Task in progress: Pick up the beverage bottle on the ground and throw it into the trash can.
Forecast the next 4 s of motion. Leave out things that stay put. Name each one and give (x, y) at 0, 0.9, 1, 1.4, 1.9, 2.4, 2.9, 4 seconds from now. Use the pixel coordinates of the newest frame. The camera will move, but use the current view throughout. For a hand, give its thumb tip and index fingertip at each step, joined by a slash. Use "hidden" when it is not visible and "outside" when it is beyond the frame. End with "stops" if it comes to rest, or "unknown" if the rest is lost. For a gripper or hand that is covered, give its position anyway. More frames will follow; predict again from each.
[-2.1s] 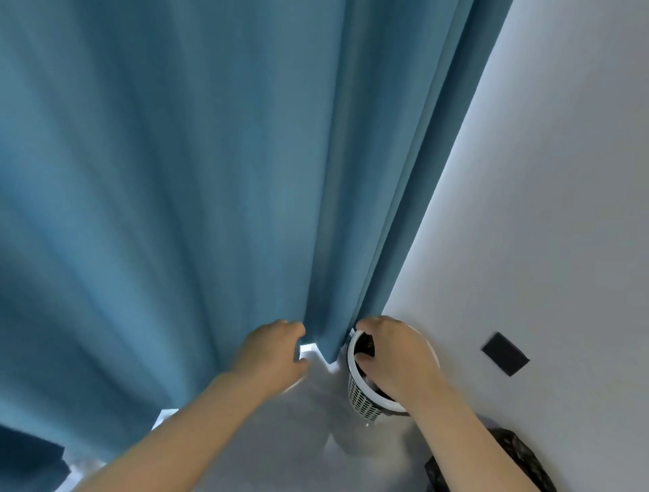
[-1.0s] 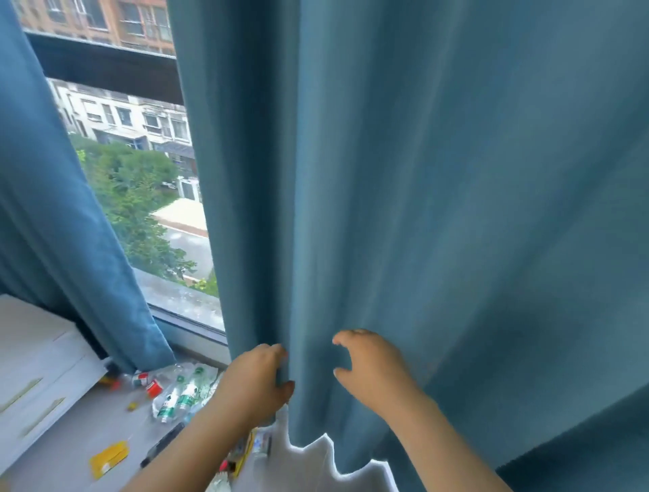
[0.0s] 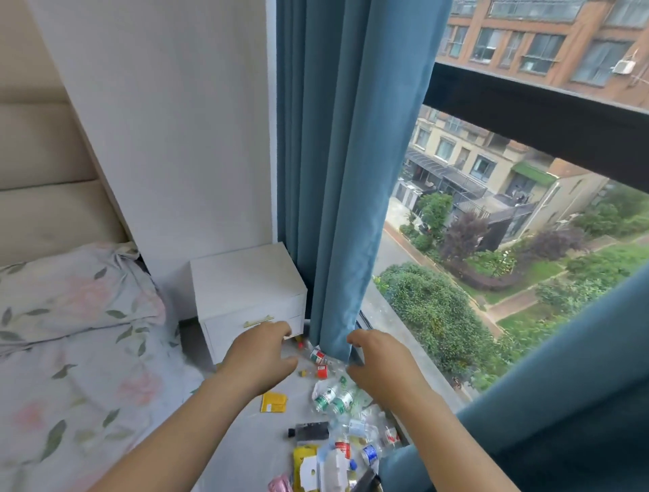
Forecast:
left hand: (294, 348)/(292, 327) (263, 271)/(262, 261) (256, 261)/(257, 251) (250, 249)/(254, 243) (281, 248)/(283, 246) (299, 272)/(302, 272) (290, 306)/(294, 306) (289, 375)/(295, 370)
right hand: (354, 359)/(347, 341) (306, 288)/(303, 276) (295, 279)/(293, 268) (286, 265)/(289, 257) (309, 271)/(315, 265) (324, 301)/(331, 298) (310, 337)/(317, 340) (301, 399)/(311, 397)

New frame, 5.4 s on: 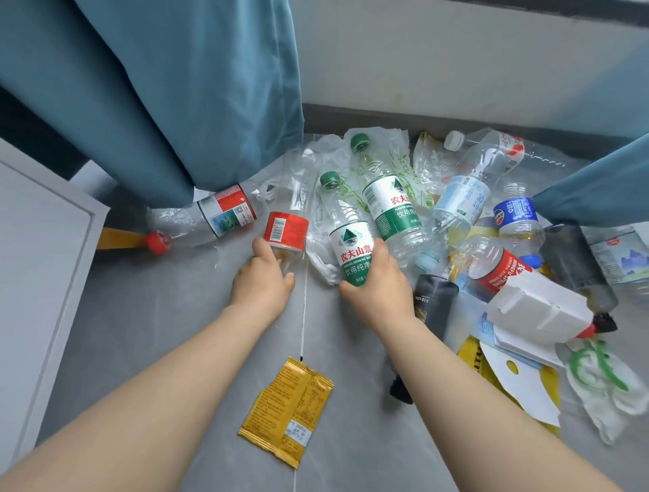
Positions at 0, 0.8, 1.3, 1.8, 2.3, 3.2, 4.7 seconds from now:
water bottle with green label and green cap: (352, 243) outside hidden hidden hidden hidden hidden

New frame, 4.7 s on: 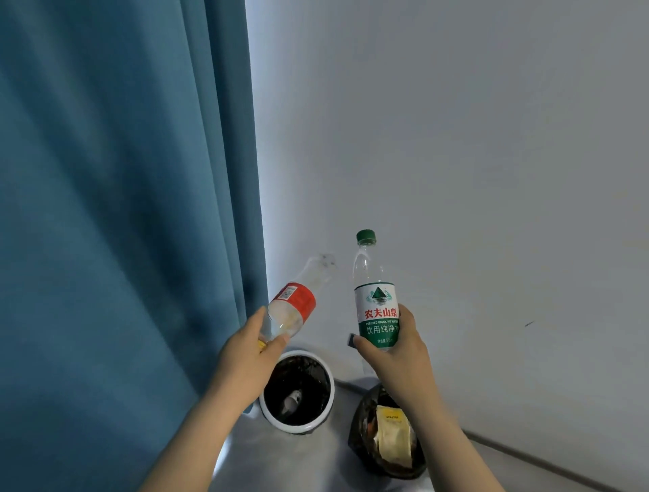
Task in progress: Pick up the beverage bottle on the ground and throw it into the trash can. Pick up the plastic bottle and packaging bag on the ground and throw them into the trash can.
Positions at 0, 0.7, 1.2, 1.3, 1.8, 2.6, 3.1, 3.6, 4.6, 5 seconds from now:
clear bottle with red label and yellow cap: (296, 300) (288, 365) (292, 403) (292, 403) (292, 403) hidden hidden hidden hidden hidden
water bottle with green label and green cap: (375, 304) (333, 363) (310, 399) (310, 399) (310, 399) hidden hidden hidden hidden hidden
left hand: (285, 329)/(270, 304) (288, 370)/(281, 368) (299, 410)/(285, 401) (302, 418)/(288, 409) (313, 438)/(302, 426) outside outside unknown
right hand: (354, 339)/(381, 308) (326, 373)/(336, 352) (320, 399)/(327, 383) (327, 406)/(331, 393) (339, 424)/(335, 402) (177, 491)/(158, 460) outside unknown

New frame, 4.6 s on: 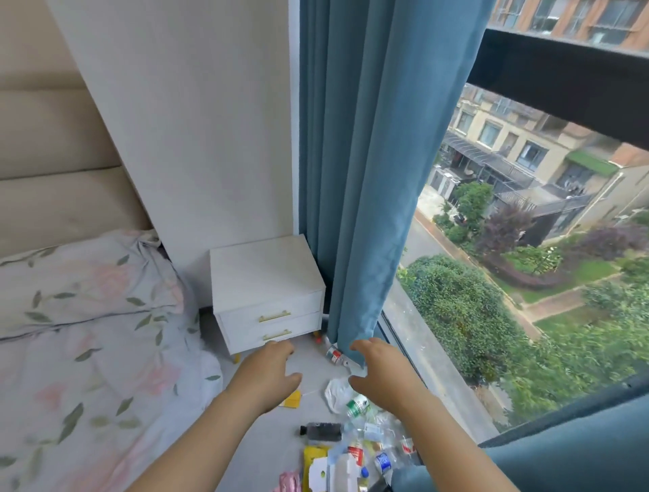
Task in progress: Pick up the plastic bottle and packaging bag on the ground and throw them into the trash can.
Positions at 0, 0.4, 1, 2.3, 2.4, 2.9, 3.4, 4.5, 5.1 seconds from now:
left hand: (302, 366)/(295, 344) (260, 314)/(258, 301) (241, 279)/(245, 273) (292, 301)/(297, 302) (295, 305)/(299, 304) (305, 353)/(309, 351) (288, 377)/(294, 373) (301, 370)/(306, 364) (316, 359)/(329, 345)
right hand: (350, 373)/(350, 345) (304, 329)/(309, 308) (278, 299)/(288, 285) (314, 331)/(325, 331) (319, 334)/(329, 336) (315, 383)/(325, 384) (299, 404)/(311, 403) (297, 400)/(315, 397) (302, 404)/(320, 395)

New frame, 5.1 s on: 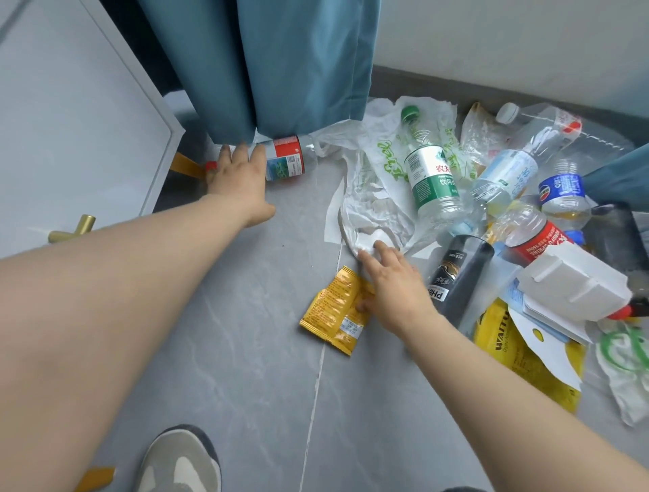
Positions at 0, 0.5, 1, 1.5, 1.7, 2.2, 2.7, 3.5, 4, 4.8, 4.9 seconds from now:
water bottle with red-white label and red cap: (280, 159) (281, 239) (230, 294) (217, 283) (219, 282) (220, 281) (223, 282) (229, 281) (232, 278) (255, 260) (270, 256)
yellow packaging bag: (338, 310) (338, 310) (338, 310) (338, 310) (338, 310) (338, 310) (284, 403) (307, 327) (324, 309) (352, 280) (359, 275)
white plastic bag with green print: (379, 183) (357, 200) (329, 219) (329, 219) (329, 219) (329, 219) (329, 219) (329, 219) (337, 209) (336, 205) (342, 202)
left hand: (270, 205)/(257, 145) (279, 278)/(248, 254) (235, 336)/(204, 324) (232, 320)/(200, 317) (234, 320)/(200, 314) (235, 320)/(202, 315) (237, 321)/(202, 313) (242, 321)/(204, 317) (243, 321)/(206, 314) (271, 300)/(238, 297) (285, 297)/(251, 294)
right hand: (358, 304)/(360, 246) (351, 330)/(351, 300) (310, 297)/(313, 274) (291, 283)/(278, 263) (312, 314)/(315, 309) (318, 306)/(311, 310) (309, 385)/(327, 342) (347, 302)/(349, 290) (331, 276)/(360, 217) (381, 253)/(383, 251) (392, 246)/(397, 248)

